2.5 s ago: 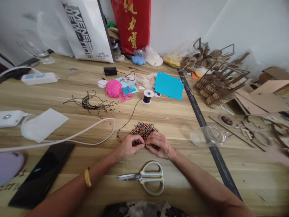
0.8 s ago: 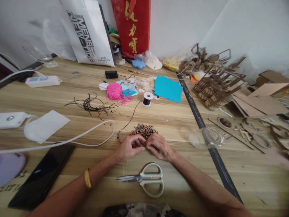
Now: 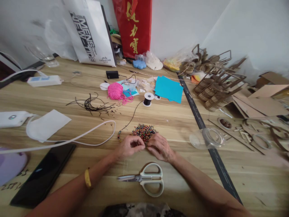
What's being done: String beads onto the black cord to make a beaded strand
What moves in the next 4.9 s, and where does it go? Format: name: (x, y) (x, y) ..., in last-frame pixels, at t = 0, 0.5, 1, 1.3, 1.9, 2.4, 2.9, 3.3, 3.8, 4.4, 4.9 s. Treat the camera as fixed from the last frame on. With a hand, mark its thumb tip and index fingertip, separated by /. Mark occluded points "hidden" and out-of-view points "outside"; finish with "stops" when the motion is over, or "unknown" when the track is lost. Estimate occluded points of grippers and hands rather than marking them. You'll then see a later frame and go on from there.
black cord with strung beads: (119, 134) (125, 136) (119, 134) (117, 134) (116, 133) (117, 132) (126, 135) (126, 135) (125, 134) (122, 131) (125, 135)
left hand: (145, 147)/(143, 148) (137, 140)/(134, 141) (140, 158)/(140, 159) (139, 152)/(138, 154) (140, 150)/(139, 151) (143, 144)/(140, 144) (135, 132)/(132, 134) (132, 131)/(131, 133) (134, 133)/(134, 135) (137, 135)/(136, 137) (135, 133)/(133, 135)
right hand: (148, 149)/(147, 147) (150, 144)/(148, 143) (149, 142)/(146, 140) (147, 142)/(144, 140) (146, 142)/(143, 141) (148, 143)/(145, 141) (148, 146)/(146, 145) (145, 154)/(141, 153) (144, 152)/(141, 151) stops

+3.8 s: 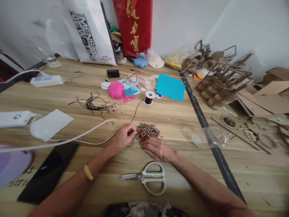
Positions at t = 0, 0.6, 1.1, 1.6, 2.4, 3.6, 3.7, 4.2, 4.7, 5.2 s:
left hand: (136, 132)/(135, 134) (138, 134)/(138, 136) (137, 132)/(135, 134) (139, 141)/(138, 143) (142, 143)/(140, 144) (142, 139)/(139, 140) (142, 139)/(139, 140) (146, 142)/(141, 143) (147, 144)/(144, 144) (146, 145)/(144, 146)
right hand: (145, 151)/(143, 150) (146, 149)/(143, 148) (146, 150)/(143, 148) (146, 151)/(143, 150) (146, 148)/(143, 146) (146, 148)/(143, 147) (146, 148)/(143, 146) (149, 145)/(146, 144) stops

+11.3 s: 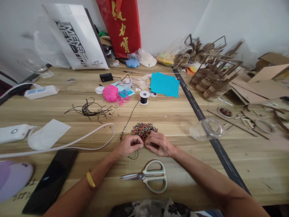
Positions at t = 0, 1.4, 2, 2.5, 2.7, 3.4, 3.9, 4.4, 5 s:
right hand: (146, 147)/(146, 146) (147, 148)/(145, 147) (147, 147)/(145, 147) (149, 147)/(146, 146) (151, 146)/(147, 145) (149, 146)/(145, 145) (147, 147)/(144, 146) (147, 147)/(144, 146) (154, 134)/(152, 133)

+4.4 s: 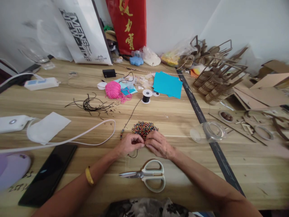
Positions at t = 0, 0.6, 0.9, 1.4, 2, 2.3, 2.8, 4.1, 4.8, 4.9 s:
right hand: (147, 146)/(144, 144) (155, 133)/(153, 132) (151, 138)/(150, 137) (150, 140)/(150, 140) (150, 139)/(149, 139) (150, 140)/(149, 140) (148, 143)/(146, 142) (147, 145)/(145, 144) stops

